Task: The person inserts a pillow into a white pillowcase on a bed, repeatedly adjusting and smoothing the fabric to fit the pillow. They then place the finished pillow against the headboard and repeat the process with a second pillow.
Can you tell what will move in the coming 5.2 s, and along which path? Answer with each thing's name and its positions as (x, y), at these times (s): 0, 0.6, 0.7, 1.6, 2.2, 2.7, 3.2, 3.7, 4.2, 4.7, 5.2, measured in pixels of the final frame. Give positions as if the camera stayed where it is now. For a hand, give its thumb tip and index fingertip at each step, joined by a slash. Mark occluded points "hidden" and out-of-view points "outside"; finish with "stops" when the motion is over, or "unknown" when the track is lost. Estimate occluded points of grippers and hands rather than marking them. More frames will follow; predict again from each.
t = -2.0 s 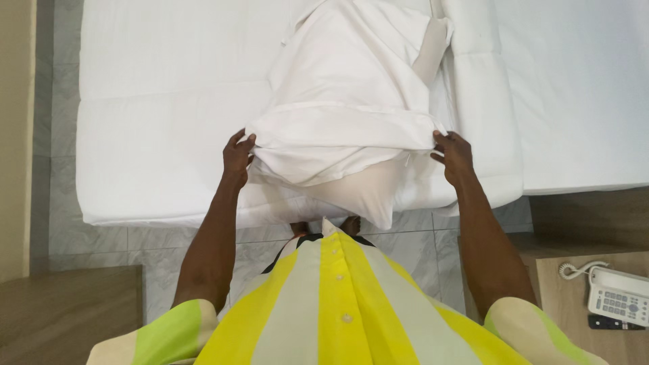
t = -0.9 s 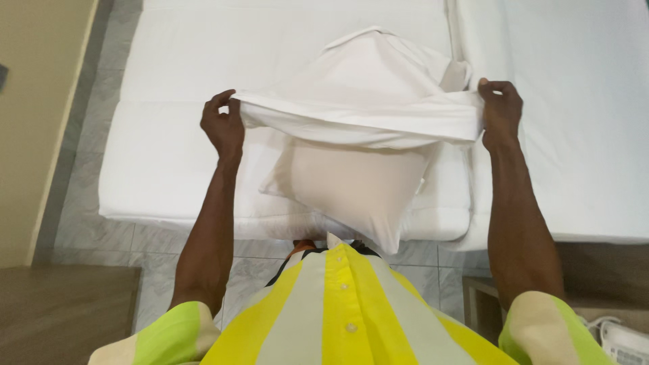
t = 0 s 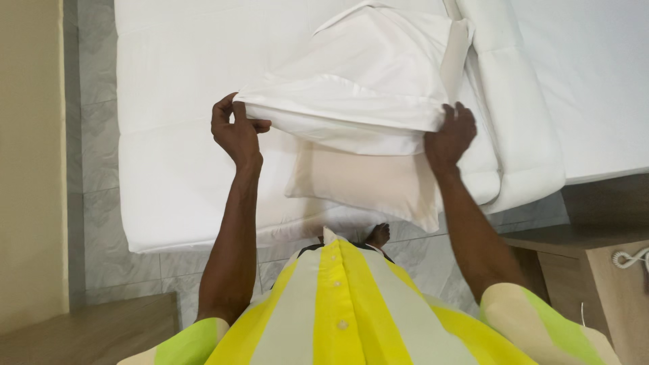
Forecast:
white pillowcase: (355, 89) (395, 62) (391, 71) (393, 63) (384, 70) (387, 71) (383, 74) (362, 81) (354, 81) (342, 78) (359, 76)
left hand: (237, 100)/(239, 97) (269, 83)/(267, 79) (265, 83)/(264, 78) (255, 93)/(253, 86) (241, 92)/(240, 84) (236, 80)/(233, 79) (248, 91)/(245, 92) (441, 83)/(425, 90) (455, 119)/(451, 112) (327, 119)/(305, 103) (255, 106)/(250, 106)
right hand: (434, 125)/(448, 103) (523, 49)/(522, 42) (524, 45)/(521, 40) (531, 61)/(525, 46) (516, 69)/(514, 58) (509, 60)/(507, 57) (512, 36)/(512, 36) (449, 40)/(443, 41) (444, 39)/(439, 41) (433, 34)/(428, 34) (485, 16)/(480, 15)

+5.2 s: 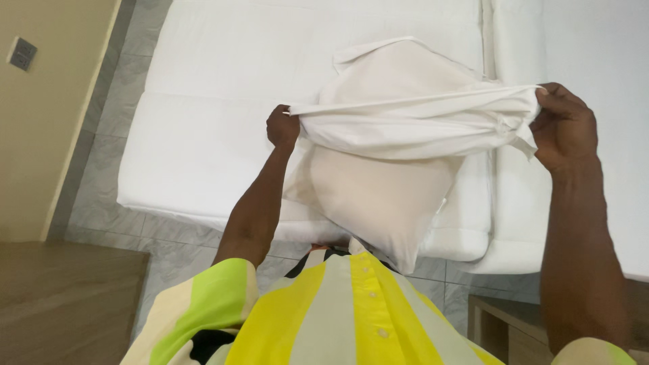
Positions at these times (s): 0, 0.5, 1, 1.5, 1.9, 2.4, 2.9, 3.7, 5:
white pillowcase: (406, 109) (399, 93) outside outside outside outside (404, 42) (392, 100) (382, 122)
beige pillow: (383, 185) (383, 185) (383, 185) (383, 185) (383, 185) (337, 135) (335, 190) (343, 245) (367, 267)
left hand: (294, 109)/(289, 108) (296, 50)/(298, 47) outside outside outside (298, 1)/(305, 15) (279, 59)/(285, 64) (266, 157)/(276, 163) (313, 216)/(315, 210)
right hand: (541, 90)/(537, 88) (508, 96)/(515, 86) outside (509, 10)/(506, 12) outside (478, 34)/(463, 37) (448, 110)/(435, 125) (435, 200)/(429, 207) (390, 223)/(387, 221)

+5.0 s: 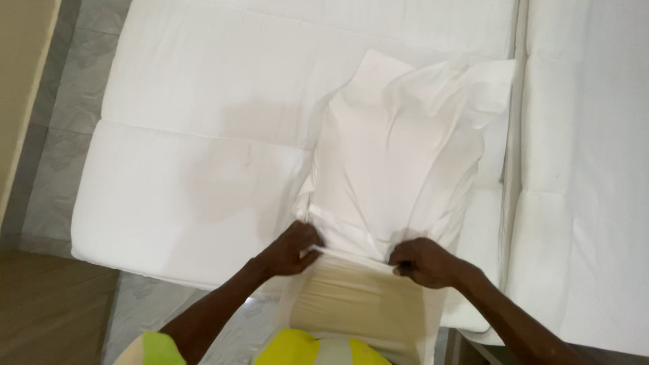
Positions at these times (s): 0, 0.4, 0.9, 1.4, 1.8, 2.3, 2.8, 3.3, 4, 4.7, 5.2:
white pillowcase: (398, 157) (387, 152) (395, 145) (389, 178) (400, 171) (415, 164) (396, 163) (348, 180) (316, 139) (298, 87) (303, 80)
beige pillow: (367, 294) (366, 274) (357, 265) (349, 296) (352, 287) (355, 285) (358, 276) (354, 286) (365, 246) (352, 179) (360, 167)
left hand: (316, 254)/(318, 248) (320, 232)/(326, 215) (413, 227)/(414, 231) (340, 248)/(353, 246) (300, 185)/(303, 182) (319, 190)/(316, 168) (312, 211)/(318, 200) (285, 266)/(290, 253) (375, 163)/(372, 159) (272, 175)/(271, 171) (273, 153)/(269, 148)
right hand: (396, 269)/(393, 265) (440, 220)/(460, 193) (438, 209)/(441, 202) (432, 262)/(437, 246) (389, 244)/(386, 220) (335, 230)/(336, 191) (336, 216)/(329, 207) (357, 268)/(349, 247) (397, 167)/(393, 151) (290, 206)/(284, 186) (363, 225)/(351, 224)

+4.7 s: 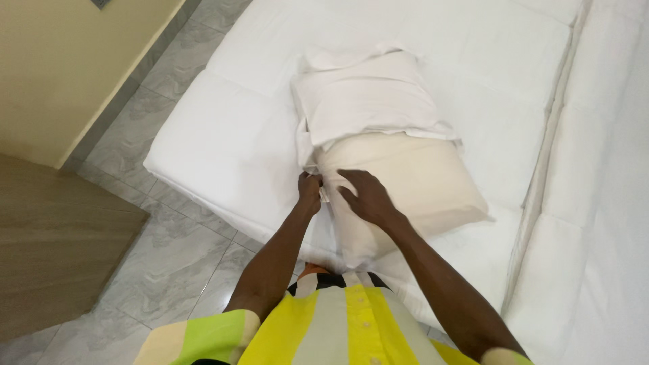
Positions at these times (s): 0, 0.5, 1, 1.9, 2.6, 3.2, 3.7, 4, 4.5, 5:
white pillowcase: (365, 99) (373, 93) (378, 78) (353, 102) (371, 100) (393, 103) (402, 129) (372, 122) (376, 124) (377, 136)
beige pillow: (401, 182) (401, 182) (402, 160) (362, 184) (372, 180) (421, 184) (401, 133) (372, 122) (376, 120) (378, 132)
left hand: (319, 168)/(316, 166) (327, 148)/(326, 142) (336, 106)/(339, 101) (288, 200)/(285, 181) (439, 147)/(444, 142) (366, 205)/(354, 177) (332, 258)/(330, 259) (319, 232)/(311, 224) (309, 197)/(315, 196) (306, 206)/(317, 204)
right hand: (340, 189)/(340, 170) (395, 230)/(379, 231) (398, 203)/(380, 196) (335, 238)/(332, 239) (409, 185)/(411, 189) (426, 192)/(412, 195) (372, 192)/(361, 190) (361, 221)/(354, 218) (435, 211)/(433, 210) (444, 211)/(436, 203)

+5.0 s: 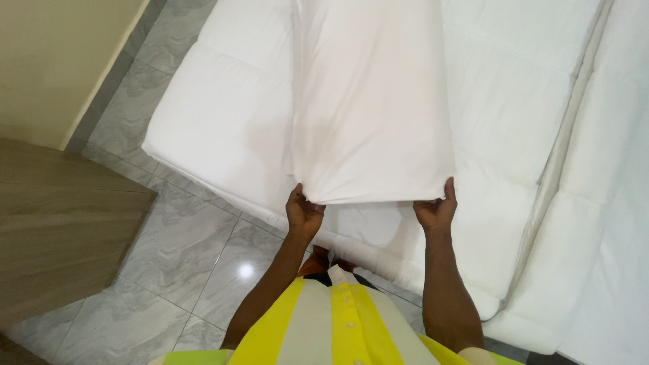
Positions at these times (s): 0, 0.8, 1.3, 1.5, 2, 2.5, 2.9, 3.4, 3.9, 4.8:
white pillowcase: (370, 101) (366, 117) (376, 128) (373, 130) (370, 132) (375, 125) (367, 106) (371, 79) (362, 76) (367, 93)
beige pillow: (370, 96) (366, 107) (378, 119) (374, 121) (373, 126) (377, 118) (368, 98) (370, 76) (362, 73) (367, 85)
left hand: (299, 181)/(311, 178) (291, 208)/(279, 209) (310, 186)/(303, 180) (292, 193)/(280, 199) (287, 204)/(275, 197) (313, 193)/(297, 173) (307, 213)/(294, 207) (338, 168)/(345, 162) (340, 159)/(349, 154) (340, 197)/(342, 181)
right hand: (447, 181)/(439, 172) (428, 221)/(434, 218) (444, 193)/(452, 182) (463, 202)/(464, 196) (435, 190)/(447, 188) (433, 195)/(460, 171) (437, 190)/(447, 192) (410, 155)/(412, 153) (431, 158)/(433, 157) (456, 163)/(459, 162)

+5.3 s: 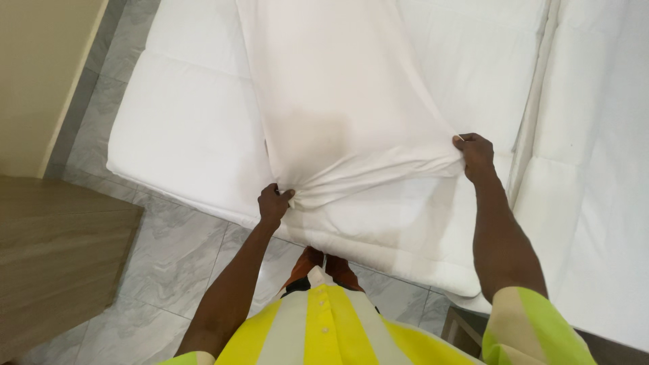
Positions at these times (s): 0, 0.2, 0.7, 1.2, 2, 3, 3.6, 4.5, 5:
white pillowcase: (340, 99) (341, 101) (341, 101) (344, 54) (403, 124) (408, 141) (407, 137) (418, 134) (408, 145)
beige pillow: (340, 91) (341, 93) (341, 96) (344, 54) (396, 153) (405, 161) (410, 151) (419, 148) (410, 158)
left hand: (295, 187)/(286, 191) (297, 191)/(289, 197) (298, 194)/(270, 171) (295, 153)/(291, 146) outside (443, 75)/(448, 64) (438, 20)/(441, 20) (491, 46)/(467, 28) (465, 44)/(441, 55)
right hand: (450, 133)/(451, 134) (459, 134)/(459, 130) (443, 160)/(453, 143) (430, 122)/(431, 109) outside (510, 15)/(514, 12) outside outside (514, 13)/(514, 6)

